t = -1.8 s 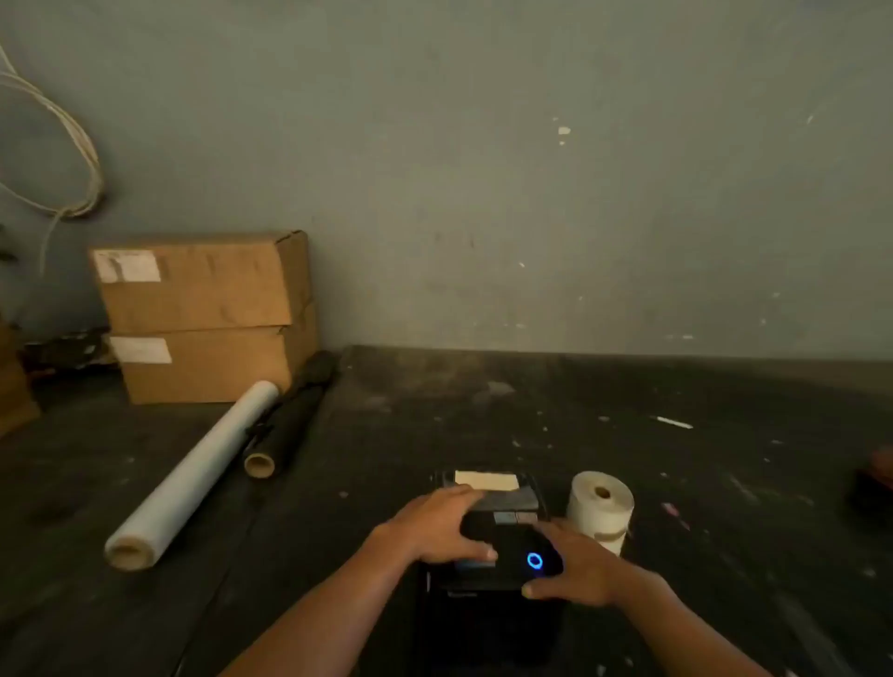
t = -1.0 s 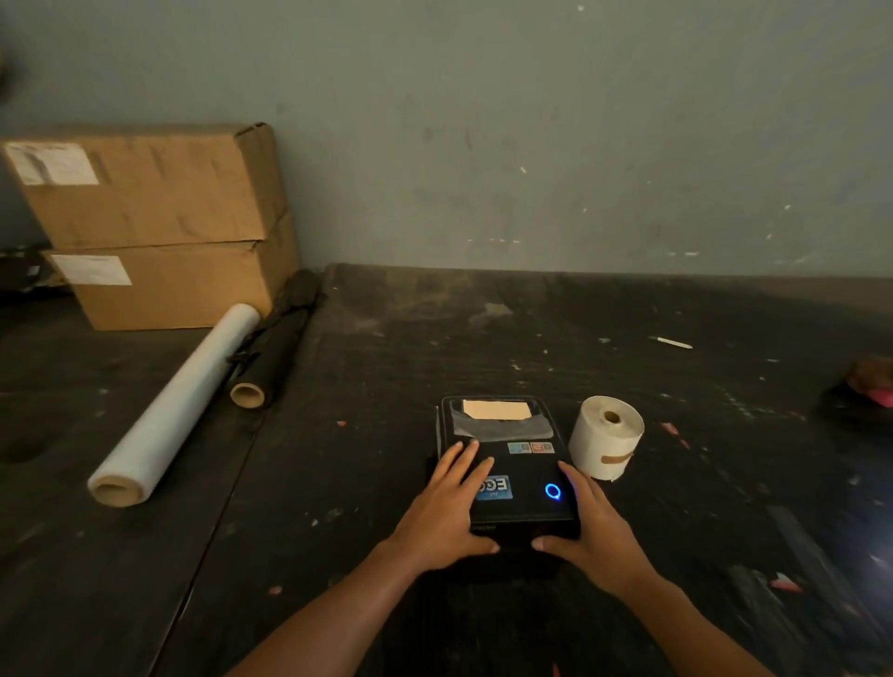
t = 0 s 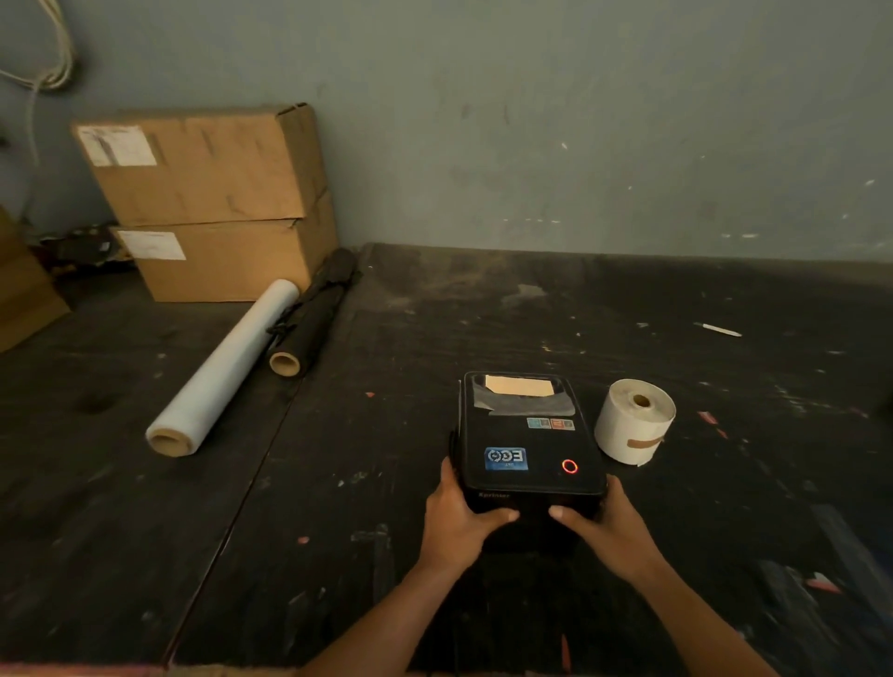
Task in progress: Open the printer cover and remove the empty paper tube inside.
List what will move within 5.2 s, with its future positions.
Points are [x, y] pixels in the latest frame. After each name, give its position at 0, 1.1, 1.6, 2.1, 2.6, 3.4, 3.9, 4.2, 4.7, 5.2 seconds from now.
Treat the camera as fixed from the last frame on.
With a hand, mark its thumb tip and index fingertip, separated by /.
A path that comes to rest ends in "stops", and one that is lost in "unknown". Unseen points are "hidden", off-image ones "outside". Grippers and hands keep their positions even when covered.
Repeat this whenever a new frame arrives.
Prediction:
black printer cover: [529, 436] [530, 382] [523, 326] [520, 316] stops
empty brown cardboard tube: hidden [513, 425] [513, 425] [513, 425] [513, 425] [524, 404] [606, 464] [681, 519] [722, 504] [709, 497]
black plastic roll guide plate: hidden hidden hidden hidden [485, 416] [489, 395] [558, 436] [633, 478] [643, 465] hidden
black plastic roll guide plate: hidden hidden hidden hidden [557, 421] [566, 402] [656, 475] [739, 539] [767, 506] [749, 495]
left hand: [517, 517]/[467, 453] [525, 400]/[507, 382] [522, 307]/[498, 332] [521, 290]/[504, 318] [466, 365]/[473, 375] [495, 400]/[490, 379] [560, 433]/[555, 422] [634, 488]/[620, 467] [653, 465]/[640, 457] [656, 466]/[627, 464]
right hand: [550, 512]/[581, 468] [554, 386]/[585, 375] [553, 306]/[582, 295] [552, 289]/[577, 290] [582, 377]/[597, 372] [549, 420]/[562, 387] [665, 468]/[653, 453] [754, 534]/[742, 510] [780, 506]/[765, 491] [752, 485]/[741, 474]

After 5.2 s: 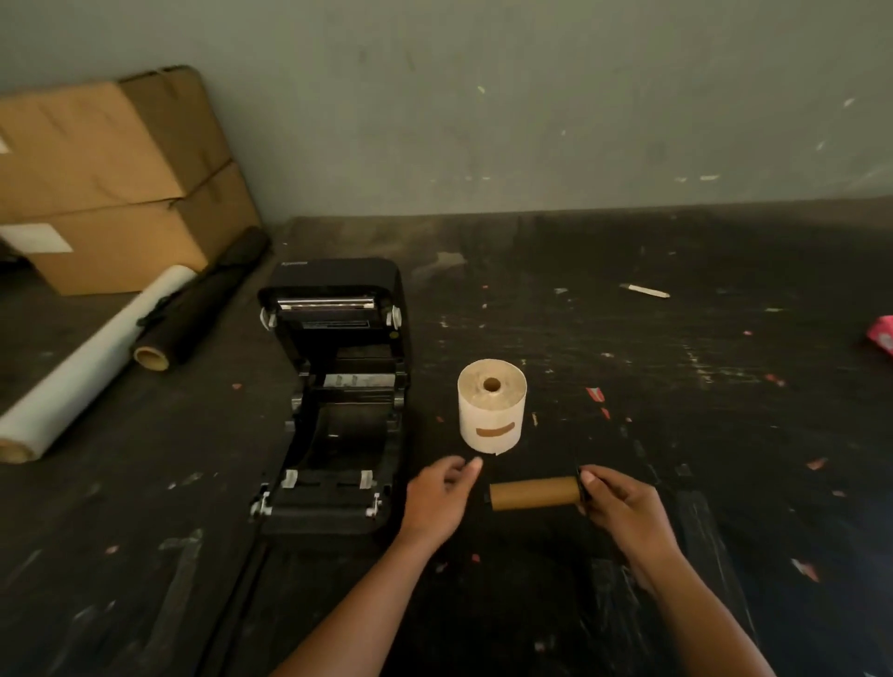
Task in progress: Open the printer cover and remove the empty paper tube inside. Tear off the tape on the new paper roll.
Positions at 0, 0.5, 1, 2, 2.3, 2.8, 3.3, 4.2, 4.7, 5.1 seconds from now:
empty brown cardboard tube: [534, 493] [487, 491] [487, 518] [491, 528] stops
black fixing shaft: [534, 494] [565, 485] [568, 543] hidden hidden hidden hidden hidden [554, 541] [554, 541]
black plastic roll guide plate: [582, 489] [611, 487] [615, 550] hidden hidden hidden hidden hidden hidden hidden
white paper roll: [491, 405] [491, 405] [491, 405] [488, 405] [490, 406] [497, 398] [506, 443] stops
strip of brown tape: [495, 430] [495, 430] [495, 430] hidden hidden [501, 385] [514, 420] [519, 415] [524, 417] [526, 417]
left hand: [480, 460]/[466, 455] [480, 499]/[478, 480] [481, 529]/[471, 501] [462, 428]/[446, 395] [472, 428]/[479, 392] [501, 419]/[462, 371] [506, 416]/[482, 403] [511, 406]/[481, 401] [517, 408]/[485, 400] [518, 409]/[484, 400]
right hand: [585, 478]/[577, 465] [616, 478]/[607, 467] [607, 513]/[599, 512] [484, 427]/[479, 377] [483, 427]/[483, 384] [514, 373]/[515, 385] [525, 410]/[533, 422] [526, 427]/[520, 411] [531, 429]/[521, 415] [532, 430]/[525, 415]

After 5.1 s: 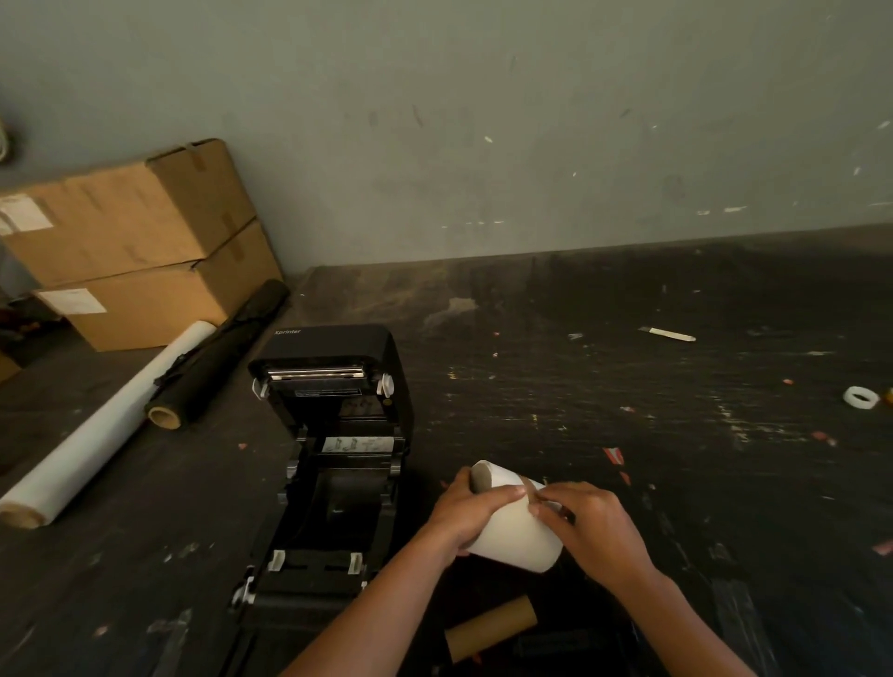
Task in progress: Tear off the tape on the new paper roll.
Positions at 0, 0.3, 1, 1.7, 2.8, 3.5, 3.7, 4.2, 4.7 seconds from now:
white paper roll: [516, 518] [517, 516] [514, 517] [513, 516] [517, 531] stops
strip of brown tape: [530, 491] [531, 491] [529, 493] [528, 490] [535, 522] [527, 525] stops
left hand: [520, 484]/[486, 468] [522, 483]/[490, 468] [521, 485]/[484, 468] [515, 483]/[486, 472] [526, 524]/[490, 466] [518, 531]/[483, 469] [517, 533]/[483, 470] stops

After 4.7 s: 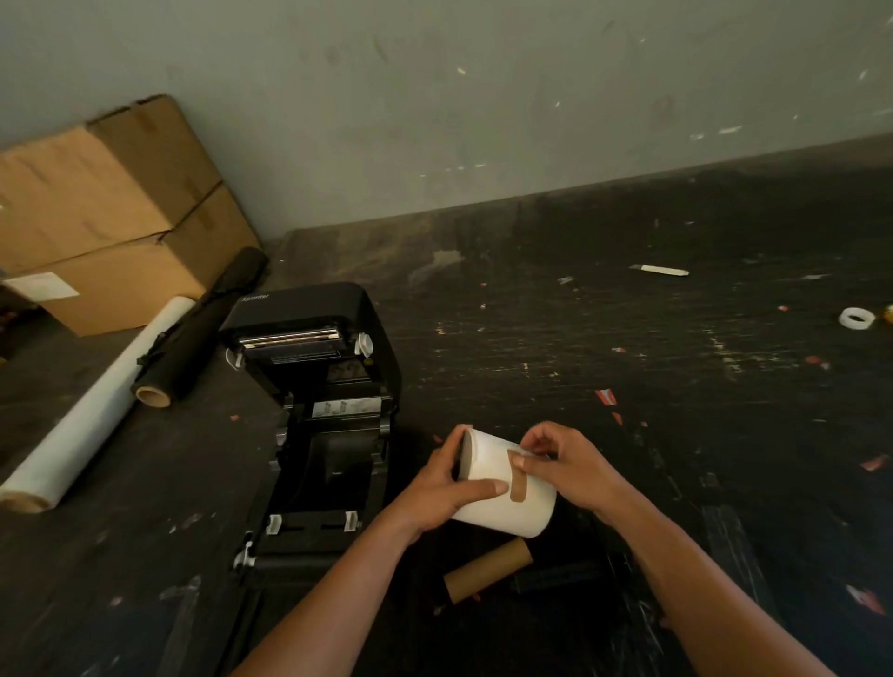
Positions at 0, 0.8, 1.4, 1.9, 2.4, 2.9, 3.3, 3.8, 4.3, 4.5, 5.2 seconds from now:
white paper roll: [505, 483] [502, 484] [497, 482] [495, 480] [491, 479] [489, 478] stops
left hand: [506, 485]/[472, 425] [504, 483]/[471, 423] [500, 475]/[463, 423] [494, 471]/[458, 426] [491, 466]/[463, 429] [489, 462]/[472, 432] [490, 459]/[473, 430] [490, 458]/[477, 436] [488, 458]/[475, 435] [486, 456]/[474, 436] [482, 453]/[469, 434]
right hand: [513, 457]/[514, 450] [515, 449]/[513, 454] [511, 448]/[500, 441] [522, 468]/[509, 456] [523, 475]/[508, 462] [529, 477]/[514, 463] [533, 476]/[518, 464] [534, 480]/[519, 468] [534, 484]/[519, 470] stops

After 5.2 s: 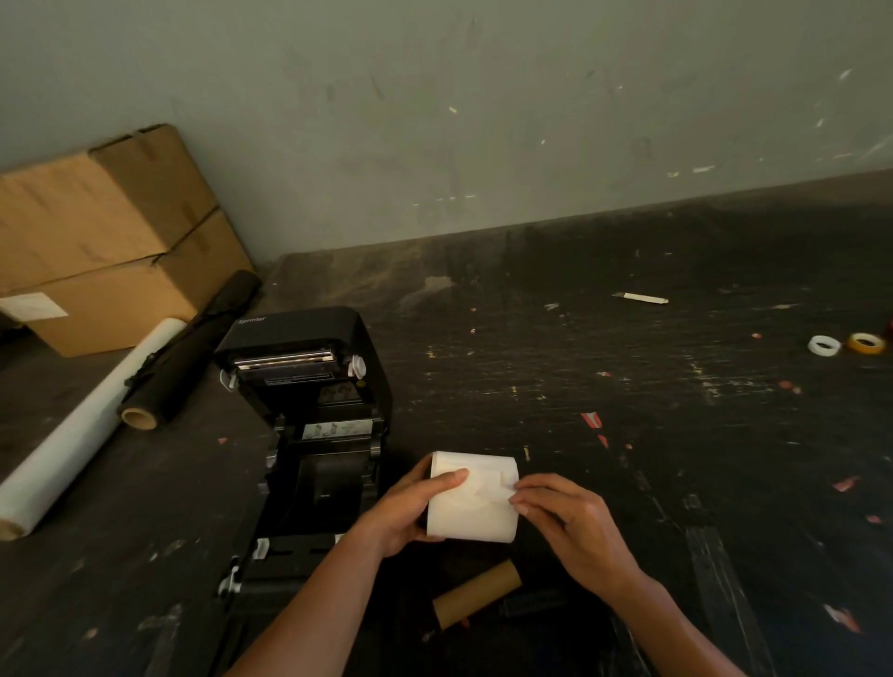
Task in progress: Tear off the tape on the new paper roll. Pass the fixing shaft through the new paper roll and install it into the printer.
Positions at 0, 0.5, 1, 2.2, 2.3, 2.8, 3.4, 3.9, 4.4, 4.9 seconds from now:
black plastic roll guide plate: hidden hidden hidden [598, 595] [598, 595] hidden hidden [582, 593] [588, 585] [585, 611]
white paper roll: [473, 497] [471, 496] [473, 496] [469, 497] [469, 499] [476, 495] [442, 523] [404, 566] [370, 559] [361, 547]
strip of brown tape: [500, 490] [511, 491] [529, 465] [594, 505] stops
left hand: [471, 474]/[459, 456] [467, 475]/[456, 458] [471, 475]/[460, 455] [464, 476]/[452, 463] [466, 476]/[453, 465] [476, 471]/[449, 457] [411, 512]/[421, 496] [370, 563]/[391, 536] [314, 558]/[365, 530] [310, 542]/[357, 518]
right hand: [521, 509]/[505, 495] [538, 493]/[521, 479] [552, 458]/[537, 455] [596, 502]/[591, 503] [596, 504]/[590, 503] [549, 472]/[560, 451] [475, 512]/[475, 495] [571, 552]/[607, 527] [585, 586]/[611, 575] [584, 631]/[595, 615]

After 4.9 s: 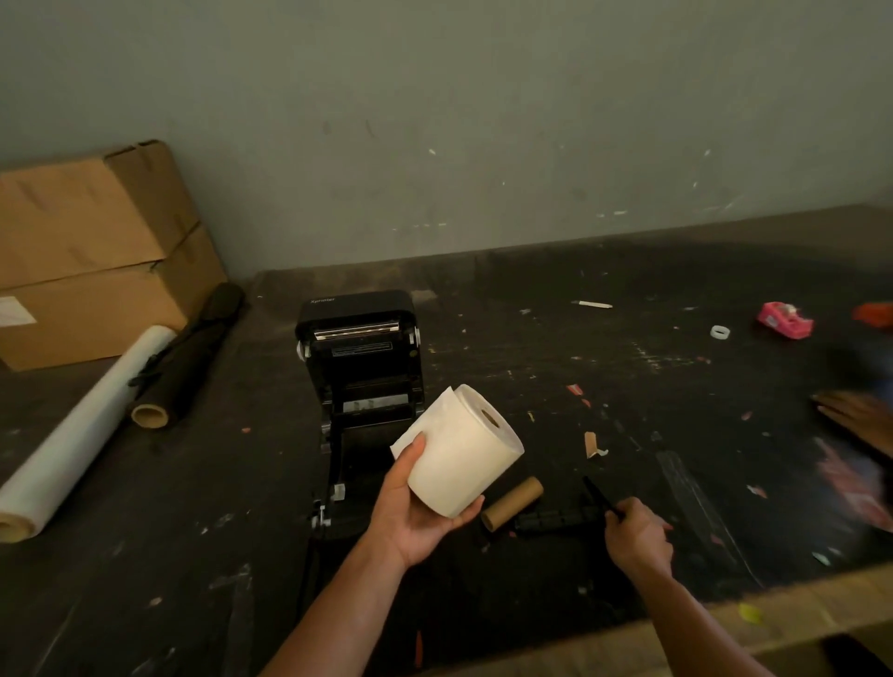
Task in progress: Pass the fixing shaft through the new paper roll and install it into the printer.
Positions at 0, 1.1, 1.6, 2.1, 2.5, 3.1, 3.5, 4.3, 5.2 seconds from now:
black fixing shaft: [562, 521] [562, 521] [540, 531] [566, 451] [523, 415] [478, 407] [450, 401] [466, 404] [448, 406]
black plastic roll guide plate: [606, 501] [594, 507] [571, 507] [607, 448] [547, 383] [465, 379] [479, 377] [473, 401] [436, 405]
white paper roll: [460, 451] [456, 452] [452, 454] [426, 426] [421, 438] [429, 444] [418, 440] [427, 441] [407, 439]
left hand: [433, 440]/[443, 440] [432, 442]/[439, 435] [425, 445]/[432, 436] [391, 417]/[405, 411] [383, 427]/[398, 419] [396, 436]/[414, 422] [381, 435]/[409, 421] [392, 432]/[414, 423] [380, 438]/[395, 422]
right hand: [607, 514]/[611, 507] [574, 511]/[599, 497] [564, 543]/[561, 512] [582, 469]/[588, 443] [540, 436]/[538, 406] [465, 425]/[451, 392] [491, 385]/[471, 335] [473, 404]/[470, 357] [449, 415]/[459, 370]

